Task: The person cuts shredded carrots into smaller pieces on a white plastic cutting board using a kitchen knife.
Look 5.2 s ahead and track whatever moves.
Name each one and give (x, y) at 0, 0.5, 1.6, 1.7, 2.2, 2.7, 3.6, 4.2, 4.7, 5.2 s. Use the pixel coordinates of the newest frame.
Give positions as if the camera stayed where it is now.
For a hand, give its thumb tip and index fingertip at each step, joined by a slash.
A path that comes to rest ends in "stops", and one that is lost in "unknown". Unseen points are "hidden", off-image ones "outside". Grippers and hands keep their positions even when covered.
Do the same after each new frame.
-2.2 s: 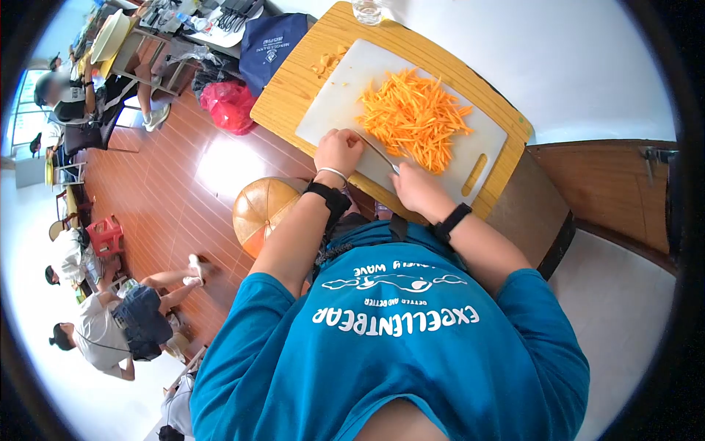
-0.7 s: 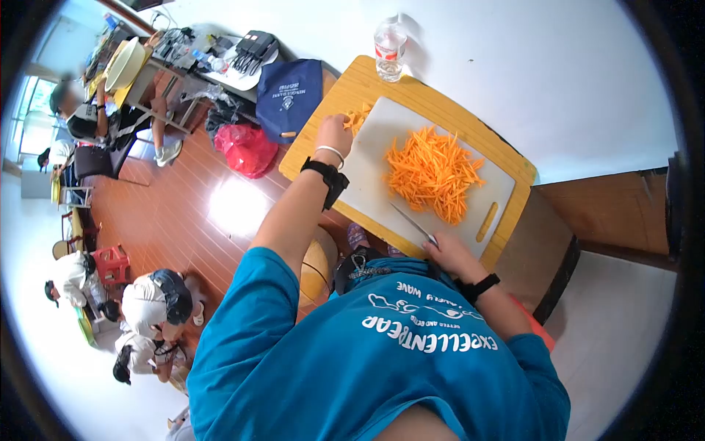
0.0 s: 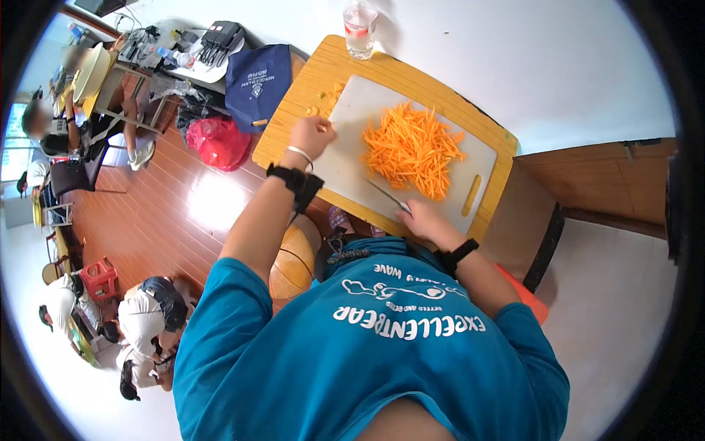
small bunch of carrot slices: (326, 126) (364, 196) stops
left hand: (335, 135)/(328, 128) (372, 197)/(366, 188) (371, 188)/(368, 187) stops

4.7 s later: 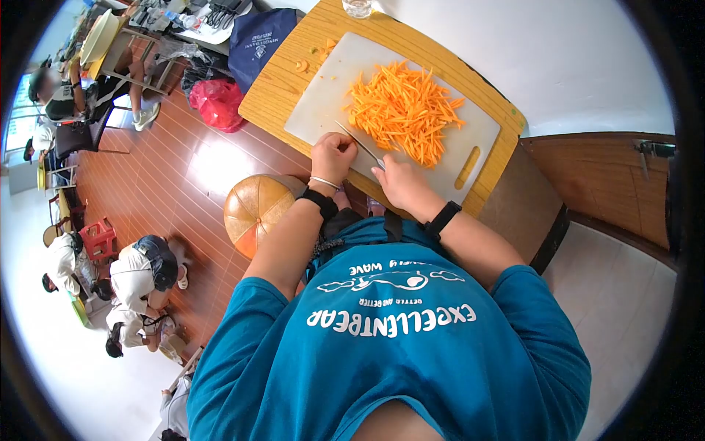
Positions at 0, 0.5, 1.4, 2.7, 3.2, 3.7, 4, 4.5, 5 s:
small kitchen knife: (367, 150) (371, 155) hidden (394, 169) (398, 157) (400, 157) (403, 156) (395, 160) (389, 163)
small bunch of carrot slices: (344, 147) (344, 146) (345, 146) (350, 137) (353, 133) (351, 138) (353, 136) (351, 140) (348, 149)

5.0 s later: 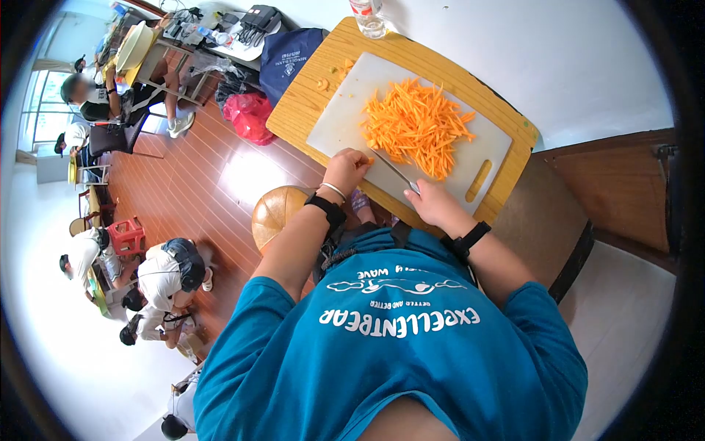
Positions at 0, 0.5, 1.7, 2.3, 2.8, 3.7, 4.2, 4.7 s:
small kitchen knife: (401, 175) (396, 170) (389, 169) (401, 179) (391, 173) (393, 175) (383, 167) (393, 173)
right hand: (407, 191)/(419, 193) (403, 186)/(414, 188) (398, 187)/(409, 187) (410, 197)/(422, 196) (400, 190)/(412, 190) (402, 192)/(413, 192) (393, 184)/(403, 184) (403, 191)/(415, 192)

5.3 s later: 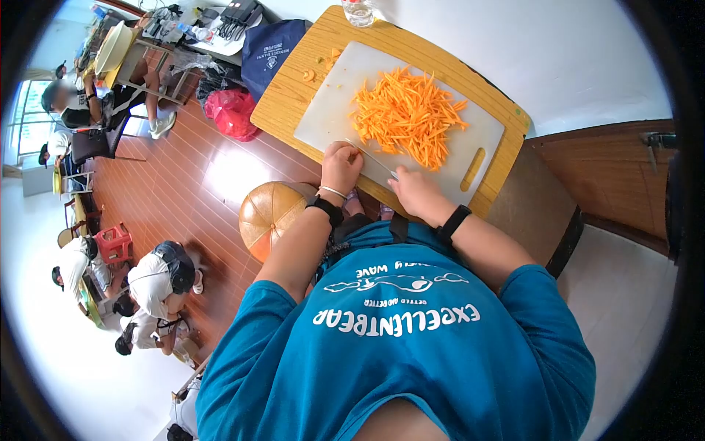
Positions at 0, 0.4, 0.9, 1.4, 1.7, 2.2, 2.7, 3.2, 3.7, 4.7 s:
small kitchen knife: (381, 164) (376, 161) (404, 176) (388, 171) (389, 158) (383, 162) (383, 164) (383, 166) (389, 172) (383, 171)
small bunch of carrot slices: (355, 155) (354, 155) (354, 130) (349, 129) (348, 138) (348, 139) (351, 146) (350, 151) stops
left hand: (359, 154)/(356, 152) (359, 155)/(356, 153) (354, 132)/(357, 126) (347, 127)/(345, 127) (353, 146)/(350, 147) (356, 151)/(352, 152) stops
right hand: (391, 181)/(402, 182) (386, 179)/(397, 177) (411, 193)/(424, 193) (400, 187)/(411, 186) (398, 176)/(409, 177) (392, 179)/(404, 180) (391, 181)/(403, 183) (394, 184)/(405, 183) (401, 190)/(412, 188) (394, 188)/(405, 188)

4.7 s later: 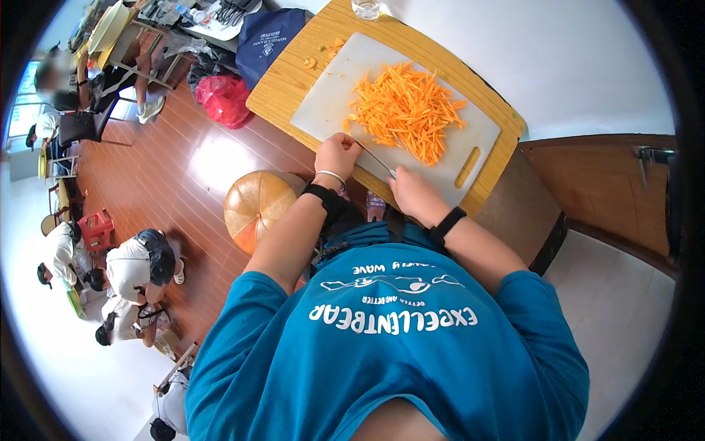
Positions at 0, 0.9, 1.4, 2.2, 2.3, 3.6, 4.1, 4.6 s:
small kitchen knife: (380, 163) (379, 166) (385, 166) (380, 164) (388, 150) (365, 147) (387, 164) (374, 155)
left hand: (357, 145)/(352, 146) (355, 145)/(352, 145) (354, 144)/(350, 145) (343, 127)/(341, 127) (342, 127)/(339, 128) (353, 138)/(348, 141) stops
right hand: (391, 180)/(401, 182) (385, 186)/(397, 187) (394, 184)/(406, 184) (389, 180)/(401, 181) (391, 171)/(403, 174) (377, 165)/(387, 167) (392, 181)/(404, 183) (380, 171)/(392, 174)

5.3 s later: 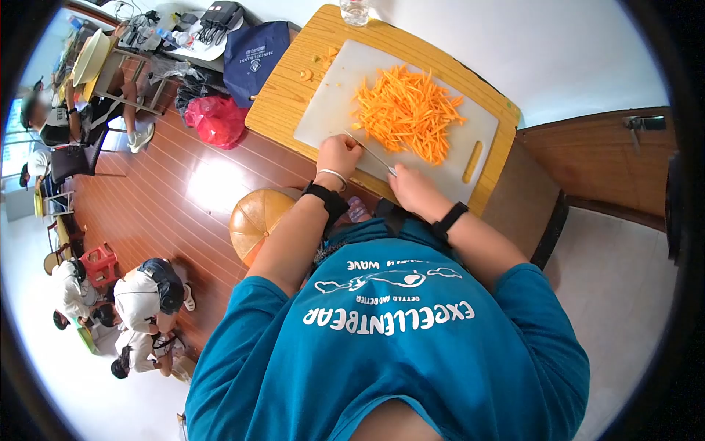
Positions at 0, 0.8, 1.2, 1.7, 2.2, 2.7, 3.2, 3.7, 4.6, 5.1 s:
small kitchen knife: (379, 160) (380, 163) (403, 165) (398, 159) (391, 159) (386, 159) (374, 150) (395, 165) (391, 167) (398, 171)
left hand: (358, 148)/(354, 150) (357, 148)/(353, 149) (352, 136)/(349, 135) (354, 129)/(352, 128) (360, 145)/(353, 154) (358, 143)/(354, 147) stops
right hand: (390, 175)/(398, 177) (389, 179)/(399, 181) (414, 185)/(423, 187) (407, 177)/(417, 180) (398, 176)/(407, 180) (393, 173)/(402, 175) (385, 167)/(395, 169) (402, 181)/(412, 184) (402, 182)/(411, 184) (406, 187)/(415, 189)

